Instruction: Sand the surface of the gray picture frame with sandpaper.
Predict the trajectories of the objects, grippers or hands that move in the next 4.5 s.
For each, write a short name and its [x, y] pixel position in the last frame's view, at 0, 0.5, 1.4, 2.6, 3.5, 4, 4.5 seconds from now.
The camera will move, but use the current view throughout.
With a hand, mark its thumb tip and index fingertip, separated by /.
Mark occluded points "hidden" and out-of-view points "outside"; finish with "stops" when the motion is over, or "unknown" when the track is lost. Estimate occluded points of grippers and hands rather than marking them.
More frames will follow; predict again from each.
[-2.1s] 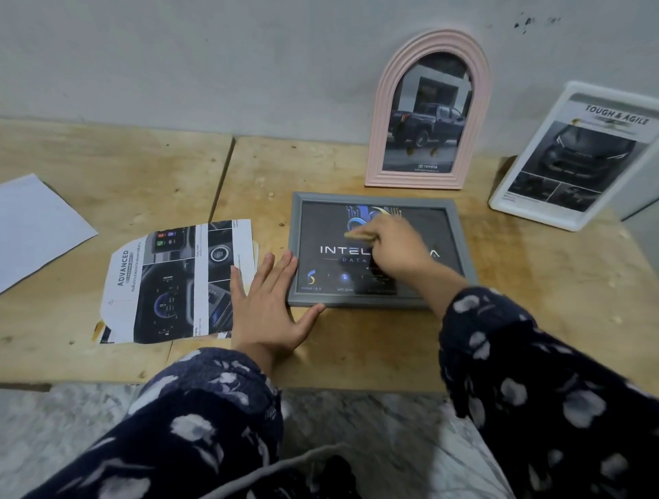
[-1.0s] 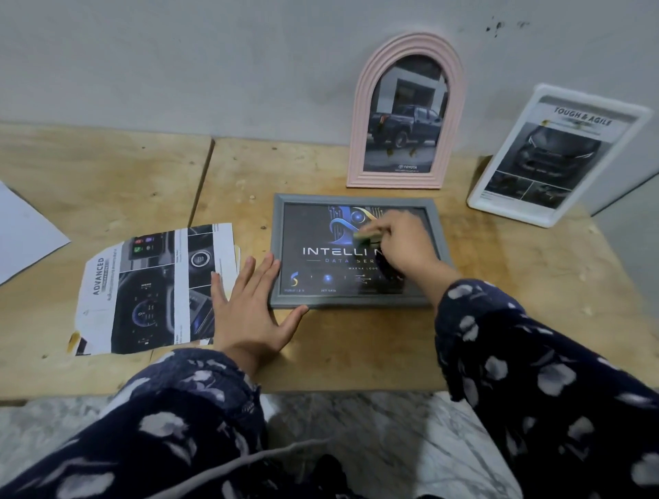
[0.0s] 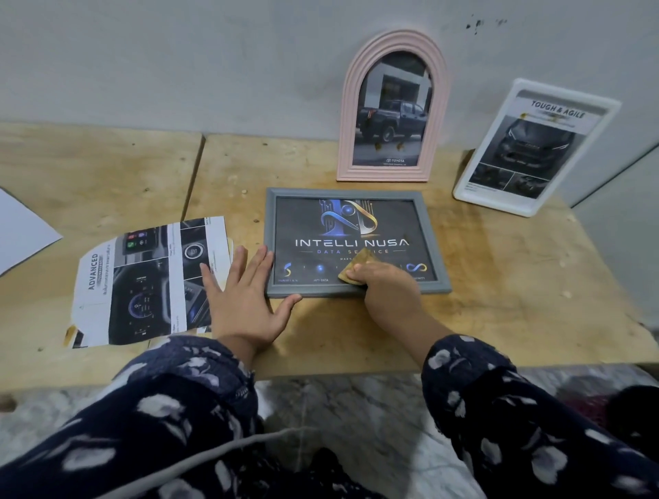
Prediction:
brown sandpaper: [356, 269] [369, 257] [384, 266] [422, 254] [446, 258] [393, 281] [321, 283]
left hand: [299, 287]/[268, 249] [375, 286]/[338, 233] [378, 285]/[339, 233] [378, 281]/[335, 230] [382, 283]/[346, 235] [363, 272]/[342, 231] [263, 252]/[260, 238]
right hand: [370, 279]/[349, 266] [384, 258]/[359, 252] [402, 274]/[375, 265] [440, 254]/[414, 247] [455, 264]/[444, 259] [402, 287]/[392, 274] [331, 296]/[323, 280]

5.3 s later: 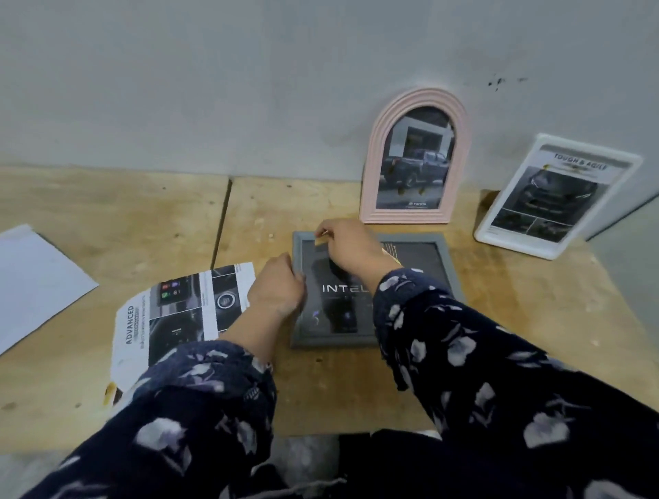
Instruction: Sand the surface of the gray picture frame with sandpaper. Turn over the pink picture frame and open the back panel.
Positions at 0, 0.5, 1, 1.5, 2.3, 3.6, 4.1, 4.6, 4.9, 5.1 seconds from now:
gray picture frame: [375, 288] [365, 295] [359, 297] [341, 276] outside [252, 155] [244, 149] stops
brown sandpaper: [321, 239] [350, 237] [425, 241] [436, 217] [143, 237] [175, 261] stops
pink arched picture frame: [415, 158] [415, 158] [415, 158] [415, 158] [415, 158] [415, 158] [415, 158] [436, 161] [440, 161] [435, 159]
arched paper with dark pickup truck photo: [415, 159] [415, 159] [415, 159] [415, 159] [415, 159] [415, 159] [415, 159] [433, 165] [434, 165] [425, 163]
left hand: [302, 270]/[295, 271] [299, 275]/[288, 262] [307, 279]/[285, 266] [263, 239]/[255, 237] outside [149, 122]/[161, 114] [157, 101]/[129, 66] [377, 139]/[368, 113] [420, 176]/[399, 158] [414, 166]/[387, 158]
right hand: [334, 242]/[317, 237] [363, 241]/[341, 239] [435, 245]/[418, 243] [435, 223]/[425, 211] [177, 238]/[143, 226] [328, 165]/[323, 149] [345, 144]/[349, 128] [462, 160]/[484, 123] [470, 180]/[493, 161] [476, 171]/[481, 152]

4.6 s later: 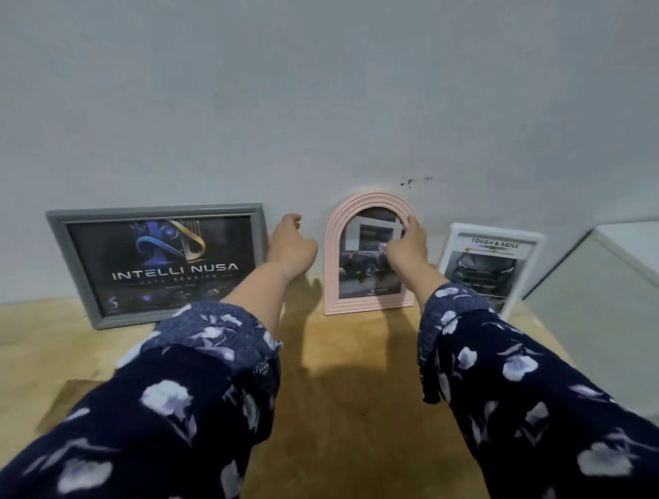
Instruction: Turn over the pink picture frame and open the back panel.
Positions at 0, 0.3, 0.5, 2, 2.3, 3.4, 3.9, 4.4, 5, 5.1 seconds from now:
pink arched picture frame: [371, 253] [371, 252] [361, 253] [315, 440] [310, 434] [309, 439] [320, 448] stops
brown arched back panel: hidden hidden hidden [315, 444] [310, 435] [309, 434] [308, 429] [338, 401] [470, 394] [467, 394]
arched paper with dark pickup truck photo: [370, 254] [371, 253] [361, 254] hidden hidden hidden hidden [343, 461] stops
left hand: [307, 244]/[298, 218] [356, 272]/[336, 253] [348, 265]/[323, 255] outside/[233, 461] [260, 488]/[232, 450] unknown
right hand: [393, 250]/[408, 214] [407, 264]/[425, 242] [410, 257]/[412, 237] outside/[316, 470] [363, 486]/[378, 435] outside/[380, 430] outside/[381, 426] [401, 448]/[411, 390] [520, 425]/[530, 373] [519, 422]/[520, 378]

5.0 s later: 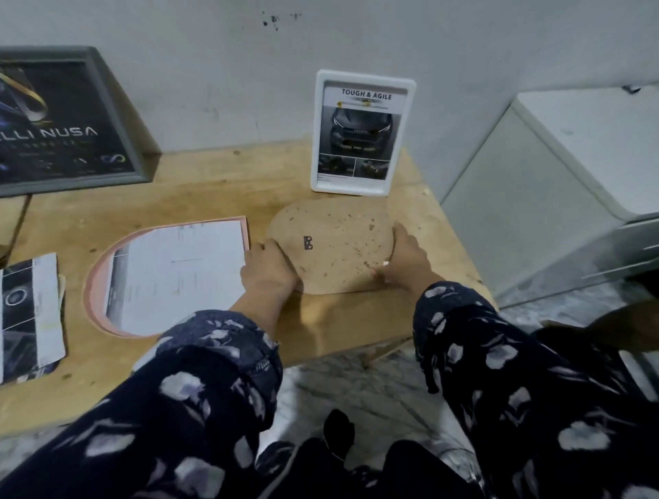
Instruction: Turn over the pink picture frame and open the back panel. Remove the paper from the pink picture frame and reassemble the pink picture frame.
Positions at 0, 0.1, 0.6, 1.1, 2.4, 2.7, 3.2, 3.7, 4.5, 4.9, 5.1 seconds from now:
arched paper with dark pickup truck photo: [177, 277] [177, 277] [177, 277] [191, 276] [134, 230] [12, 269] outside outside outside stops
arched "ADVANCED" car brochure paper: [23, 319] [23, 319] [23, 319] [23, 319] [23, 319] [23, 319] [23, 319] [23, 319] [37, 320] [27, 327] [11, 329]
left hand: [293, 273]/[274, 248] [291, 273]/[277, 254] [300, 268]/[277, 244] [183, 278]/[147, 258] [39, 267]/outside outside outside outside outside outside outside
right hand: [374, 268]/[395, 227] [376, 266]/[388, 233] [380, 262]/[378, 241] [266, 261]/[264, 240] [165, 254]/[150, 193] [23, 285]/outside outside outside outside/[7, 275] outside/[10, 291] outside

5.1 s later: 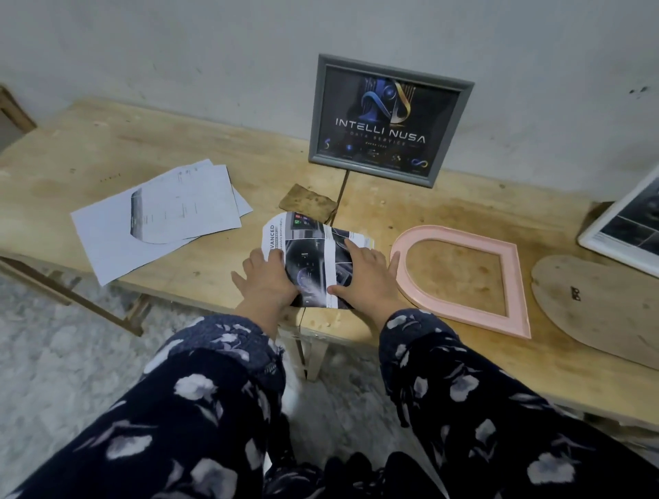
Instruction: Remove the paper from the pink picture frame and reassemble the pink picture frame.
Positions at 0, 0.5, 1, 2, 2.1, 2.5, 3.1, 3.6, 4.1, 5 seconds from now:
brown arched back panel: [601, 312] [601, 312] [601, 312] [601, 312] [601, 312] [590, 304] [580, 310] [507, 272] [451, 251] [446, 275]
arched "ADVANCED" car brochure paper: [316, 261] [411, 252] [465, 286] [467, 270] [475, 271] [478, 269] [478, 269] [478, 269] [478, 269] hidden
left hand: [295, 283]/[280, 252] [372, 255]/[360, 227] [429, 287]/[420, 262] [442, 275]/[422, 252] [449, 271]/[428, 251] [553, 293]/[541, 267] [563, 307]/[530, 278] [484, 279]/[448, 243] [424, 251]/[402, 223] [422, 278]/[397, 255]
right hand: [328, 282]/[348, 236] [416, 269]/[441, 218] [467, 294]/[481, 274] [490, 283]/[500, 262] [504, 283]/[513, 264] [611, 318]/[619, 303] outside [597, 299]/[594, 290] [528, 290]/[527, 273] [525, 317]/[513, 301]

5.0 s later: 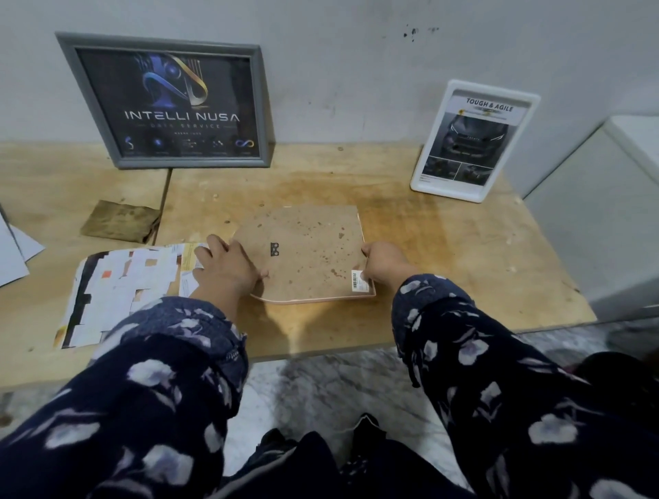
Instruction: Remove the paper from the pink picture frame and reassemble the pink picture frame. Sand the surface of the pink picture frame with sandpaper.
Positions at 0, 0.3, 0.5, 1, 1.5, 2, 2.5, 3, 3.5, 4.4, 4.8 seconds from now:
pink arched picture frame: [303, 257] [303, 257] [303, 257] [303, 257] [303, 257] [303, 257] [299, 248] [281, 187] [296, 238] [283, 233] [283, 233]
arched "ADVANCED" car brochure paper: hidden hidden hidden hidden hidden hidden hidden [273, 188] [292, 234] [272, 209] [272, 209]
left hand: [266, 267]/[237, 251] [269, 269]/[240, 235] [271, 269]/[242, 234] [268, 280]/[271, 228] [268, 275]/[271, 226] [265, 274]/[229, 238] [219, 249]/[197, 244] [216, 192]/[241, 210] [230, 227]/[234, 230] [130, 240]/[113, 248] [130, 250]/[110, 240]
right hand: [371, 274]/[361, 261] [370, 268]/[356, 226] [366, 273]/[352, 221] [346, 263]/[347, 235] [334, 252]/[315, 213] [311, 278]/[303, 268] [291, 284]/[290, 274] [325, 132]/[327, 135] [347, 219]/[335, 227] [215, 211]/[204, 207] [133, 215]/[127, 201]

